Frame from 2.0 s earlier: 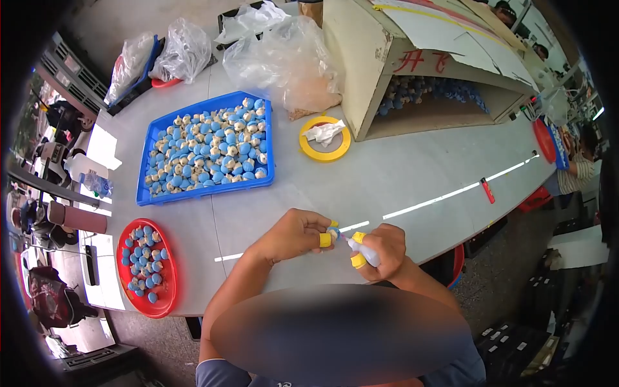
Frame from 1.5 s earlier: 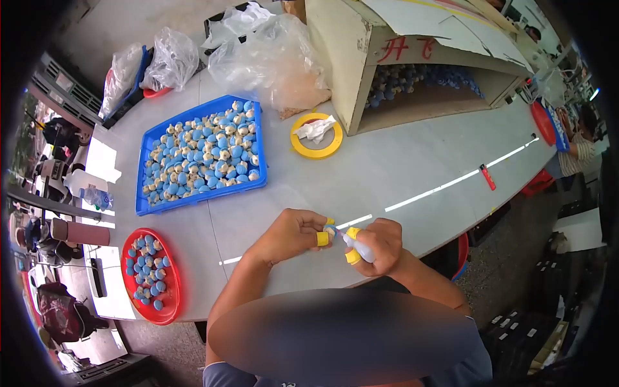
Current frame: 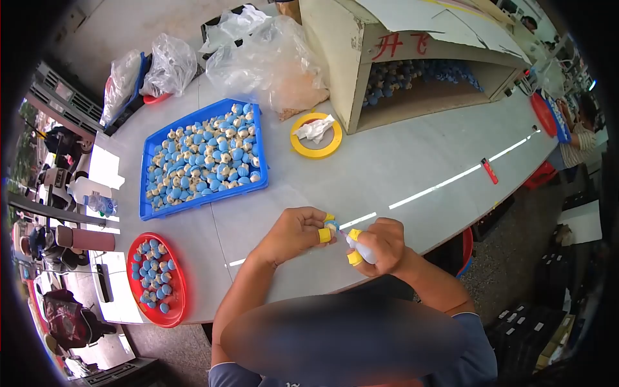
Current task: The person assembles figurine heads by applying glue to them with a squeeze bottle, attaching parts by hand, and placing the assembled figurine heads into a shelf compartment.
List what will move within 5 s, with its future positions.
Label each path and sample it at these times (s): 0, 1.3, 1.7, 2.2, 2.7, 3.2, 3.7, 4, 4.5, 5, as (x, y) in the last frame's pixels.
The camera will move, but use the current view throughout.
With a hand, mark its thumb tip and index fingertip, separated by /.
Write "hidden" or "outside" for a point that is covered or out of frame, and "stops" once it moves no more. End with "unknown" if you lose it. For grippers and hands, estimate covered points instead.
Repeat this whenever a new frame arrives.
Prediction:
small white glue squeeze bottle: (363, 251) (376, 237) (408, 203) (479, 169) stops
cream and blue figurine head: (332, 227) (331, 230) (329, 224) (341, 233) (340, 230) (337, 226) (345, 226) (343, 229) (339, 223) (333, 215)
left hand: (330, 235)/(331, 222) (331, 236)/(333, 223) (332, 236)/(332, 218) (345, 244)/(344, 225) (342, 241)/(342, 225) (335, 238)/(338, 224) (333, 230)/(347, 215) (334, 235)/(349, 216) (328, 229)/(339, 215) (324, 221)/(335, 206)
right hand: (350, 249)/(359, 238) (363, 238)/(374, 225) (399, 209)/(408, 191) (473, 173)/(481, 166) (466, 197)/(476, 189) (349, 232)/(348, 223) (357, 223)/(360, 211) (354, 225)/(357, 214) (366, 207)/(368, 192) (429, 81)/(434, 73)

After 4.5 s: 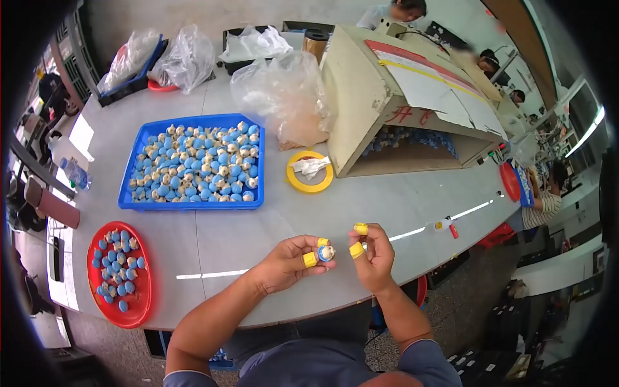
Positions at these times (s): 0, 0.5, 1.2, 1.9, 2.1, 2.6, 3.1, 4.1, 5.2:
cream and blue figurine head: (326, 253) (321, 245) (319, 241) (317, 240) (317, 239) (319, 244) (318, 248) (321, 253) (320, 253)
small blue figurine cap part: hidden hidden (380, 182) (342, 227) (343, 226) (329, 241) (320, 247) (326, 252) (324, 252)
left hand: (317, 256)/(327, 246) (314, 249)/(324, 237) (312, 243)/(321, 234) (309, 242)/(319, 234) (309, 241)/(318, 233) (312, 246)/(321, 237) (315, 249)/(322, 241) (318, 256)/(325, 247) (318, 254)/(324, 249)
right hand: (353, 242)/(358, 230) (414, 143)/(420, 137) (380, 186)/(381, 178) (353, 233)/(351, 225) (351, 232)/(351, 223) (335, 248)/(334, 237) (330, 252)/(326, 242) (330, 257)/(330, 248) (330, 256)/(331, 251)

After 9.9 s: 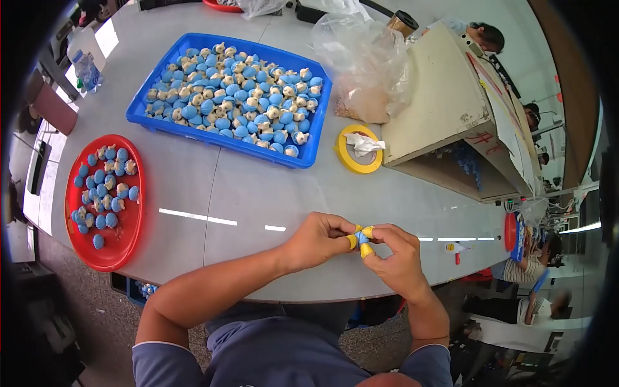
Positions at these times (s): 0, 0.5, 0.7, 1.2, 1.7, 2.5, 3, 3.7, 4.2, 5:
cream and blue figurine head: (359, 238) (359, 240) (358, 239) (358, 237) (359, 239) (357, 238) (362, 242) (351, 233) (344, 228) (345, 230)
small blue figurine cap part: (363, 238) (363, 240) (362, 239) (362, 237) (363, 239) (360, 238) (365, 240) (353, 227) hidden hidden
left hand: (353, 242)/(359, 235) (354, 243)/(360, 238) (352, 241)/(358, 237) (350, 239)/(355, 234) (351, 238)/(359, 235) (354, 237)/(362, 235) (355, 236)/(358, 224) (347, 222)/(347, 226) (343, 216)/(342, 221) (344, 219)/(342, 223)
right hand: (367, 249)/(372, 233) (368, 250)/(372, 234) (365, 250)/(371, 233) (363, 248)/(370, 232) (365, 247)/(372, 232) (367, 245)/(370, 238) (362, 244)/(364, 229) (359, 226)/(357, 235) (351, 214)/(355, 230) (354, 215)/(358, 233)

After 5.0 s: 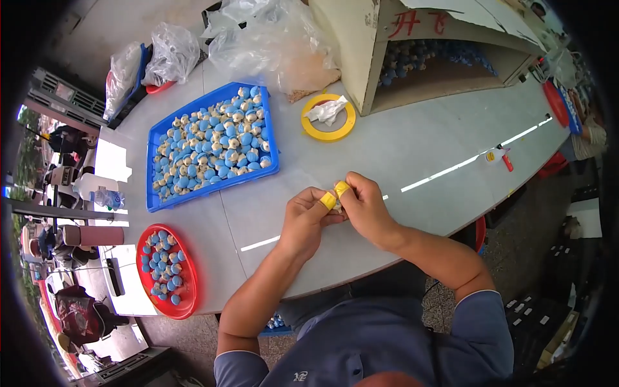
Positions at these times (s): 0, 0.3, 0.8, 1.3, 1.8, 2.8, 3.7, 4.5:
cream and blue figurine head: (338, 204) (340, 205) hidden hidden hidden hidden hidden (339, 190)
left hand: (330, 194)/(334, 198) (330, 196)/(333, 198) (330, 190)/(331, 195) (333, 190)/(334, 200) (334, 191)/(335, 201) (334, 193)/(335, 201) (333, 196)/(335, 197) (329, 191)/(334, 182)
right hand: (338, 186)/(352, 200) (339, 186)/(352, 198) (338, 179)/(347, 194) (341, 181)/(348, 192) (340, 183)/(351, 196) (339, 186)/(348, 198) (338, 186)/(350, 199) (347, 184)/(345, 178)

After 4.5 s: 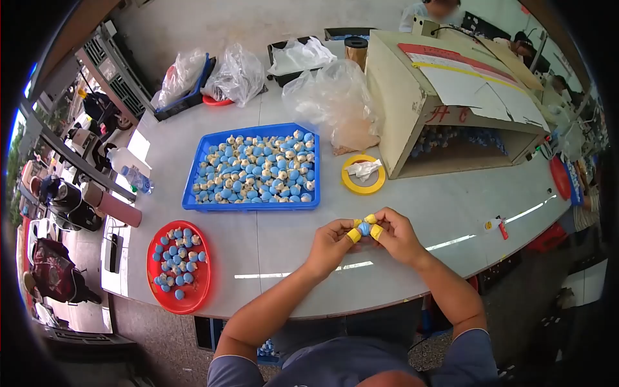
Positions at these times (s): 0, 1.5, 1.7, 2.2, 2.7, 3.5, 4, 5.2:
left hand: (357, 231)/(360, 225) (360, 242)/(363, 239) stops
right hand: (372, 228)/(371, 223) (369, 238)/(372, 236) stops

